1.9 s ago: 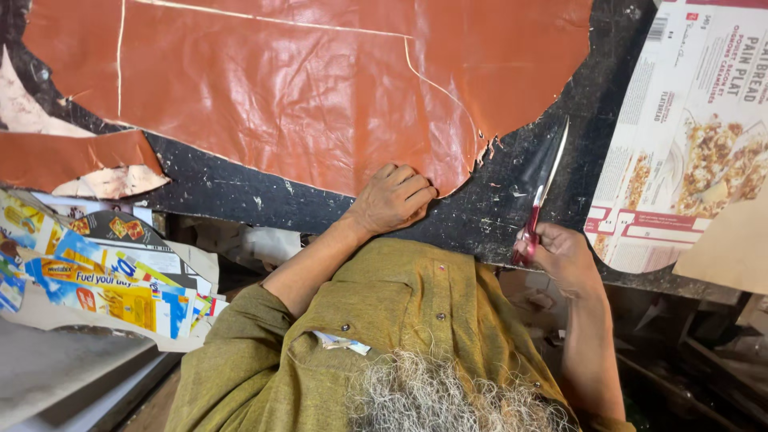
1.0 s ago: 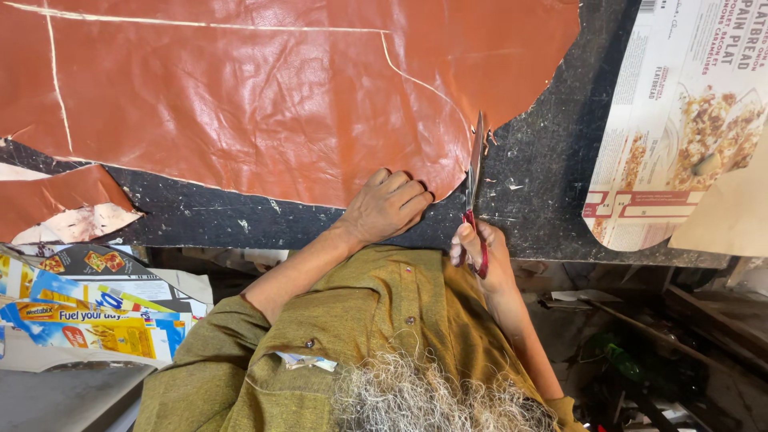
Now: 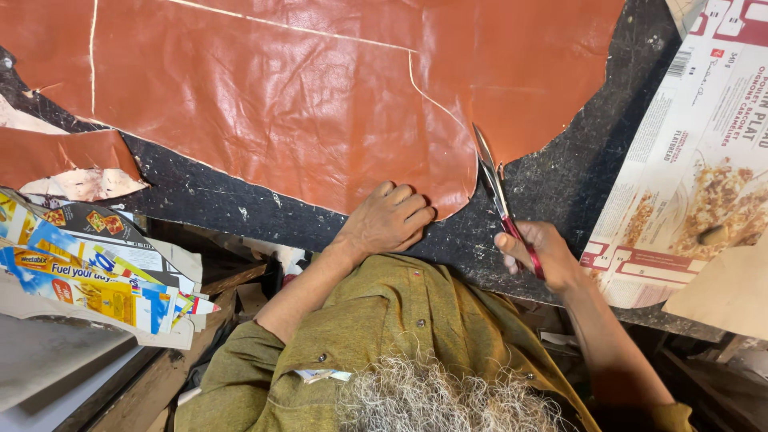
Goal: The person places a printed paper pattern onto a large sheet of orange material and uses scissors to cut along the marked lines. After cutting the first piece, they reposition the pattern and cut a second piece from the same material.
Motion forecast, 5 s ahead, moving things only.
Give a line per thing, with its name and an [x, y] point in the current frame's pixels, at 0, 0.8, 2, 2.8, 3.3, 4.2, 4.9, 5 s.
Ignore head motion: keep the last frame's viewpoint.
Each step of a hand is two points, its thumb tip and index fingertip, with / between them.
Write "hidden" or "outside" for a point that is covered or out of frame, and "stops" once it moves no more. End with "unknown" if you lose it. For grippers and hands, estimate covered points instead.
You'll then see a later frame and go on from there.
red-handled scissors: [504, 211] [520, 187] [477, 153] [436, 158] [443, 152] [509, 71] [443, 58] [435, 54]
large orange leather sheet: [330, 84] [341, 92] [353, 93] [367, 77] [376, 63] stops
left hand: [423, 228]/[431, 215] [419, 238]/[428, 225] [435, 238]/[432, 231] [365, 152]/[353, 157] [367, 154]/[356, 156] [377, 159]/[362, 163] [381, 162]/[369, 163] [382, 161]/[369, 163]
right hand: [495, 237]/[506, 255] [515, 224]/[549, 234] [466, 182]/[496, 201] [421, 172]/[423, 197] [451, 169]/[439, 194] [525, 103]/[553, 84] [463, 94]/[497, 76] [449, 94]/[478, 79]

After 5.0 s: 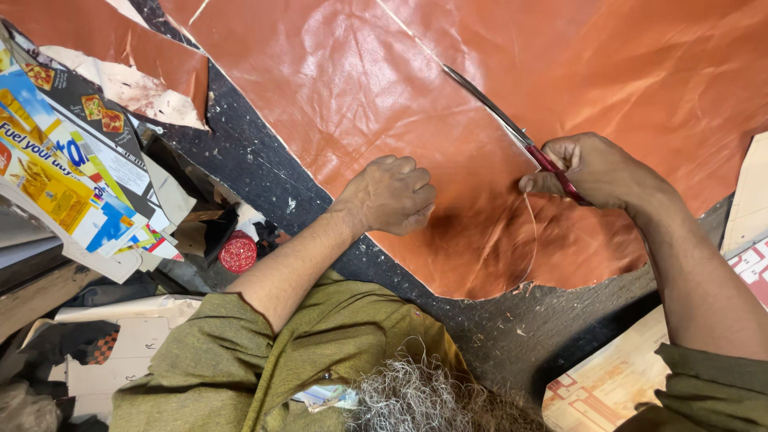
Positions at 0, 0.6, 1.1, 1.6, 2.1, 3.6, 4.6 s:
red-handled scissors: [529, 146] [499, 120] [471, 86] [451, 54] [424, 31] [407, 37] [486, 343]
large orange leather sheet: [480, 120] [486, 112] [492, 96] [484, 69] [475, 31] [470, 27] [519, 42]
left hand: [427, 208]/[413, 203] [430, 215]/[416, 207] [437, 216]/[423, 206] [444, 221]/[429, 209] [446, 228]/[436, 216] [447, 239]/[438, 225] [529, 291]/[566, 267]
right hand: [522, 187]/[553, 190] [489, 160]/[527, 164] [462, 128]/[511, 132] [444, 100]/[484, 102] [424, 76]/[456, 84] [404, 79]/[424, 85] [456, 346]/[455, 356]

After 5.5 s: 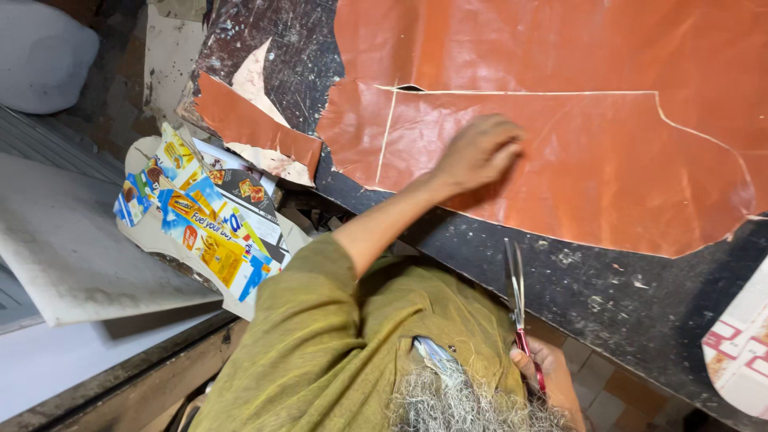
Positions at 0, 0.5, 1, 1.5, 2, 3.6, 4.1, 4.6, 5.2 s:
red-handled scissors: [520, 324] [386, 233] [380, 228] [376, 197] [377, 158] [749, 293] [722, 320] stops
large orange leather sheet: [552, 72] [467, 116] [465, 135] [478, 130] [464, 85] [446, 80] [446, 80] [446, 80] [726, 129]
cut leather piece with pale underside: hidden hidden hidden hidden [553, 176] [553, 176] [568, 169] [588, 90] [485, 134]
left hand: [523, 144]/[526, 132] [376, 194]/[375, 182] [379, 196]/[377, 189] [373, 191]/[373, 184] [370, 189]/[370, 182] unknown
right hand: [512, 349]/[511, 357] [393, 256]/[388, 272] [380, 252]/[380, 271] [383, 212]/[382, 235] [387, 168]/[385, 194] [675, 326]/[679, 305] [692, 246]/[698, 241] unknown

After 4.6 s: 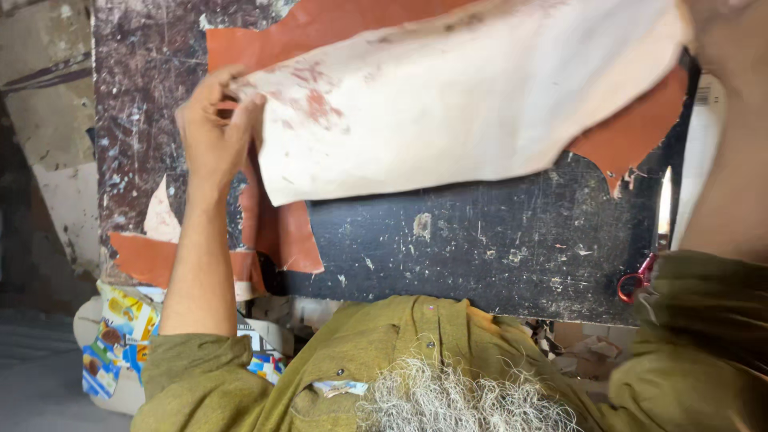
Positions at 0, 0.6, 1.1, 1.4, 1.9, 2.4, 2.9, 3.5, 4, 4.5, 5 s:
large orange leather sheet: [396, 14] [587, 89] [490, 79] [516, 110] [516, 104] [516, 104] [516, 104] [370, 163] [543, 124] stops
cut leather piece with pale underside: [462, 102] [395, 171] [395, 171] [395, 171] [403, 183] [388, 160] [307, 36] [377, 107] stops
white paper sleeve pattern: hidden hidden hidden hidden hidden hidden [552, 90] [548, 164] [548, 162] [425, 187] [369, 175]
left hand: [259, 112]/[241, 93] [264, 137]/[234, 143] [212, 156]/[194, 159] [231, 209]/[187, 188] [383, 207]/[371, 164] [407, 185]/[396, 129] [413, 83]/[410, 20] [245, 172]/[213, 146] [366, 241]/[346, 196] [296, 204]/[267, 175] [242, 198]/[213, 162]

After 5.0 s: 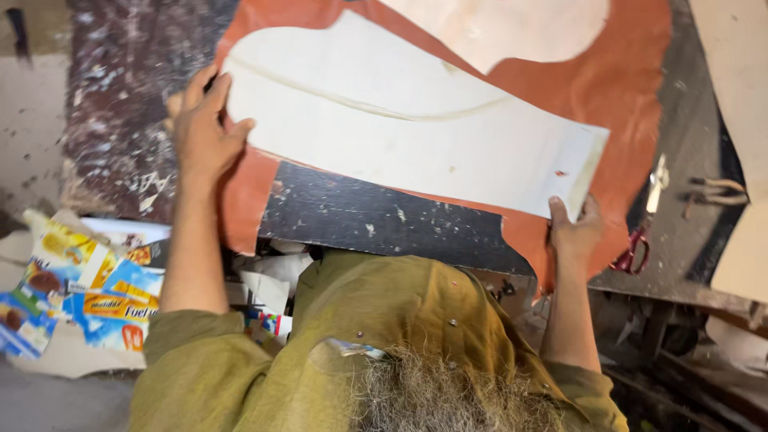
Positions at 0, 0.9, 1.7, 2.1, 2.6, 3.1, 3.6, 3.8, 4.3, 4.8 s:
white paper sleeve pattern: [408, 120] [422, 121] [407, 122] [405, 126] [411, 124] [384, 122] [413, 128] [415, 126] [386, 122] [390, 117]
small piece of tailor's chalk: [664, 179] [664, 179] [664, 179] [664, 179] [664, 179] [664, 179] [664, 179] [648, 138] [351, 10] [349, 10]
left hand: [254, 125]/[227, 74] [255, 126]/[201, 63] [238, 124]/[220, 82] [238, 125]/[221, 82] [236, 119]/[221, 79] [289, 138]/[254, 67] [300, 138]/[279, 54] [303, 140]/[289, 52] [301, 107]/[335, 31] [315, 89]/[338, 33]
right hand: [554, 195]/[574, 185] [551, 205]/[568, 195] [546, 208]/[565, 191] [546, 209]/[564, 194] [540, 212]/[557, 196] [580, 210]/[581, 200] [657, 178]/[656, 176] [645, 140]/[643, 133] [363, 20]/[364, 9] [364, 24]/[359, 14]

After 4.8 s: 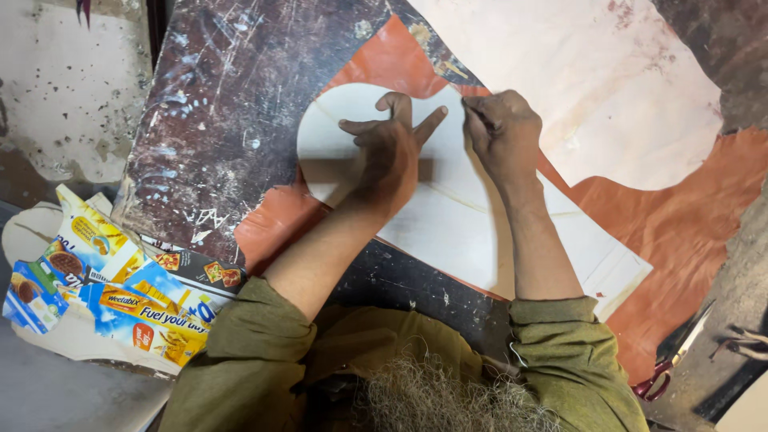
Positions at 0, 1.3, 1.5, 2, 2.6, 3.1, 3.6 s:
white paper sleeve pattern: [468, 204] [432, 204] [431, 204] [444, 205] [451, 194] [436, 201] [453, 194]
small piece of tailor's chalk: [468, 103] [338, 87] [315, 84] [388, 84] [428, 72] [393, 84] [433, 71]
left hand: [399, 153]/[440, 105] [387, 217]/[410, 139] [391, 219]/[412, 138] stops
right hand: [472, 109]/[472, 99] [361, 86]/[348, 79] [339, 83]/[323, 77] [411, 88]/[402, 78] [457, 78]/[438, 64] [407, 82]/[404, 76] [469, 66]/[450, 64]

